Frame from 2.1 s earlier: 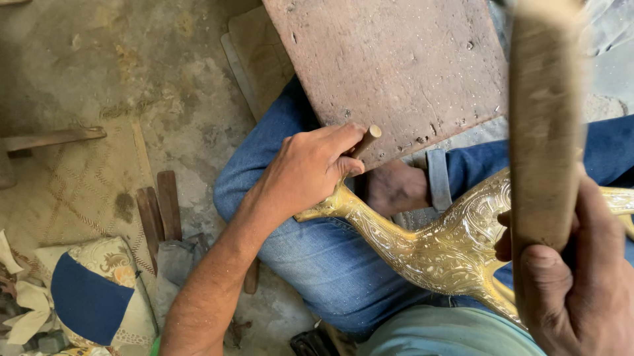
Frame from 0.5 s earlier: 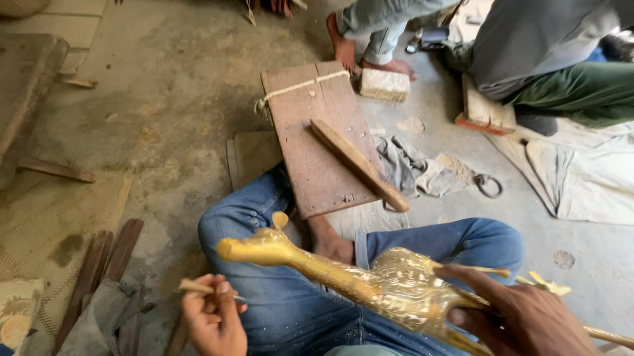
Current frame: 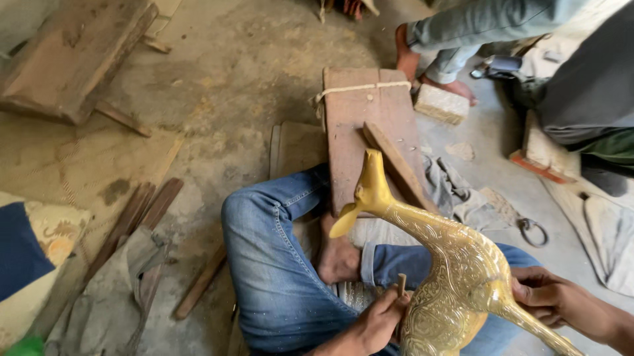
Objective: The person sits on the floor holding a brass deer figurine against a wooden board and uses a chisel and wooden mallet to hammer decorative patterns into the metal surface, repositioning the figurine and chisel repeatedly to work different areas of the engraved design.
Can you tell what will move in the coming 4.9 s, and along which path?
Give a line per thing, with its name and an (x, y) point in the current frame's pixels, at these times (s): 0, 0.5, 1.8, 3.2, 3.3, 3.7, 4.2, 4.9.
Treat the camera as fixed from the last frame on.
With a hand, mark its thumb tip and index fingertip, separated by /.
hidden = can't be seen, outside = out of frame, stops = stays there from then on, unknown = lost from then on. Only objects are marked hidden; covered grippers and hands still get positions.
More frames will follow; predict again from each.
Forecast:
engraved brass deer figurine: (458, 282) (426, 260) (419, 241) stops
wooden stick mallet: (398, 168) (398, 168) (398, 168) (397, 156) (398, 155) (389, 150) stops
small metal chisel: (401, 287) (386, 288) (378, 158) (426, 228) (427, 236) (427, 283) (429, 245) (428, 205)
small gray sharpening stone: hidden hidden (469, 169) (415, 181) stops
left hand: (408, 293)/(419, 302) (396, 287)/(400, 276) (373, 156)/(373, 145) (407, 191)/(421, 171) stops
right hand: (502, 280)/(510, 299) (442, 262)/(426, 268) (462, 178)/(479, 158) (434, 243)/(435, 223) (431, 254)/(434, 232) (436, 291)/(449, 292) (435, 260)/(439, 244) (434, 210)/(431, 199)

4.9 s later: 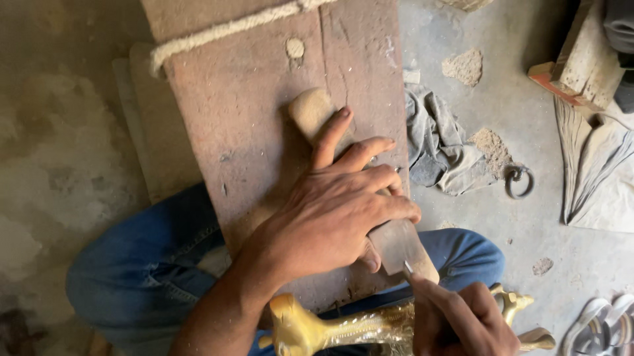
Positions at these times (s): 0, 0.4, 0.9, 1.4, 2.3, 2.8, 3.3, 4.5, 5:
wooden stick mallet: (347, 158) (342, 146) (350, 168) (345, 159) (343, 154) (345, 156) stops
small metal chisel: (411, 272) (414, 275) (416, 278) (419, 281) (414, 269) (413, 254) (412, 240) (416, 237) hidden
small gray sharpening stone: (396, 245) (381, 225) (395, 254) (397, 255) stops
left hand: (385, 260)/(410, 222) (409, 282)/(388, 220) (375, 272)/(406, 230) (391, 253)/(407, 229) (380, 247)/(412, 221) (377, 257)/(413, 228) (380, 241)/(413, 224) (378, 249)/(415, 228) (374, 265)/(413, 231)
right hand: (419, 276)/(417, 267) (398, 261)/(421, 233) (444, 299)/(451, 274) (433, 300)/(432, 277) (433, 270)/(420, 257) (429, 268)/(422, 260) (427, 267)/(423, 258) (431, 259)/(425, 249) (430, 271)/(422, 257)

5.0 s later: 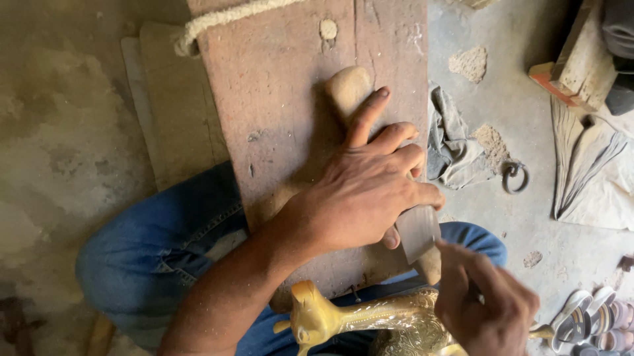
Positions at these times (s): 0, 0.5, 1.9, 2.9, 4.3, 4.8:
wooden stick mallet: (374, 133) (370, 137) (383, 134) (387, 136) (387, 134) (380, 141)
small gray sharpening stone: (418, 232) (416, 238) (423, 235) (424, 236) (423, 239) (423, 245)
right hand: (448, 245)/(442, 231) (439, 286)/(451, 264) (451, 248)/(448, 239) (446, 247)/(446, 241) (445, 249)/(452, 229) (446, 292)/(455, 268)

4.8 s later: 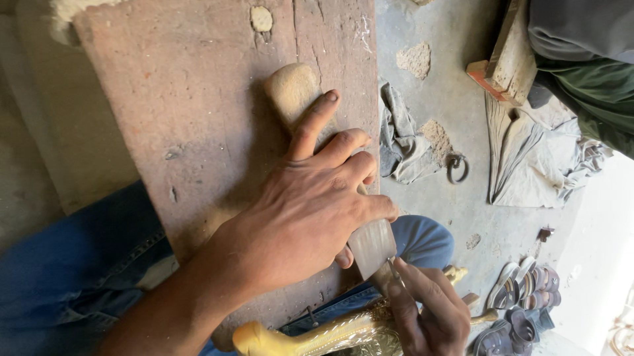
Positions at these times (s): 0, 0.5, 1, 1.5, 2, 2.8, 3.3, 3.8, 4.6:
wooden stick mallet: (324, 138) (323, 140) (317, 140) (325, 137) (327, 131) (354, 177) (362, 225) (337, 145) (457, 168)
small metal chisel: (396, 275) (410, 296) (386, 241) (389, 236) (393, 231) (416, 281) outside outside (174, 315)
small gray sharpening stone: (372, 246) (374, 248) (367, 245) (371, 242) (371, 240) (260, 198) (246, 224) stops
left hand: (355, 245)/(386, 211) (357, 250)/(383, 210) (349, 253)/(386, 211) (349, 249)/(384, 210) (352, 251)/(386, 213) (252, 225)/(246, 171) outside outside (204, 323)/(180, 297)
right hand: (396, 286)/(404, 262) (400, 287)/(406, 269) (392, 253)/(396, 244) (402, 251)/(400, 243) (402, 243)/(403, 232) (413, 289)/(422, 271) outside (332, 175)/(357, 116) (430, 226)/(461, 171)

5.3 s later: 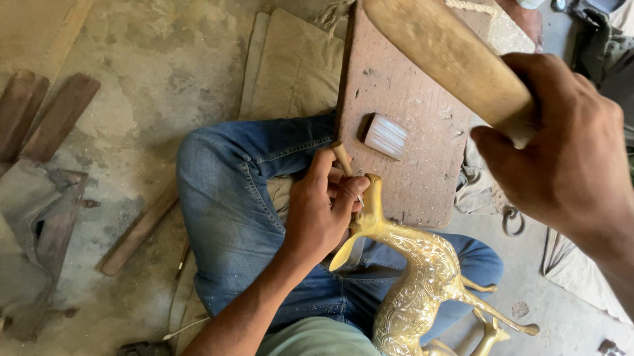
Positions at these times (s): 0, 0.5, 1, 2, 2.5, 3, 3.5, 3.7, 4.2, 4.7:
wooden stick mallet: (471, 69) (474, 113) (477, 106) (525, 168) (532, 186) (512, 239) (548, 227) (551, 215) (506, 187) (487, 165)
small metal chisel: (346, 168) (353, 169) (360, 171) (381, 194) (393, 202) (393, 218) (376, 171) (389, 178) (403, 183) (397, 172)
left hand: (366, 176)/(349, 173) (374, 182)/(357, 174) (380, 187)/(366, 178) (393, 211)/(378, 193) (396, 224)/(388, 199) (395, 232)/(400, 208) (385, 196)/(370, 181) (391, 200)/(385, 176) (394, 206)/(403, 175) (391, 191)/(398, 157)
right hand: (487, 131)/(506, 72) (498, 114)/(467, 93) (514, 140)/(496, 109) (529, 181)/(507, 150) (519, 226)/(538, 191) (530, 265)/(525, 223) (532, 260)/(562, 230) (533, 248)/(571, 217) (510, 222)/(516, 181) (505, 185)/(486, 157)

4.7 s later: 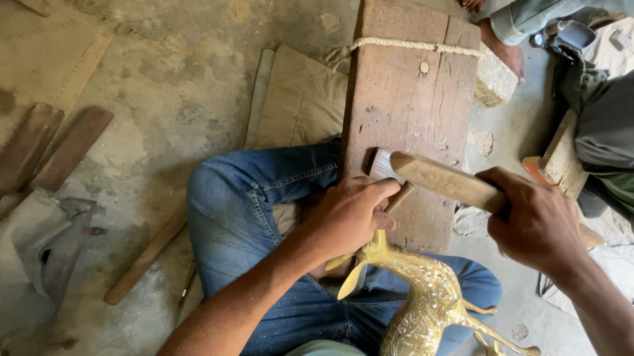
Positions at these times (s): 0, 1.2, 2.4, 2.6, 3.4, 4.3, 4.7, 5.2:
wooden stick mallet: (480, 194) (477, 177) (474, 148) (477, 153) (447, 195) (430, 232) (480, 246) (511, 231)
small metal chisel: (397, 200) (376, 198) (366, 196) (365, 198) (347, 242) (347, 237) (347, 235) (373, 210)
left hand: (392, 218)/(398, 185) (384, 220)/(377, 194) (382, 214)/(369, 190) (378, 217)/(365, 194) (372, 251)/(353, 239) (360, 251)/(346, 237) (351, 226)/(338, 206) (383, 231)/(367, 215)
right hand: (497, 212)/(478, 185) (500, 187)/(471, 165) (487, 156)/(460, 148) (484, 153)/(460, 146) (473, 180)/(447, 158) (474, 229)/(462, 198) (531, 281)/(535, 231) (542, 264)/(545, 217)

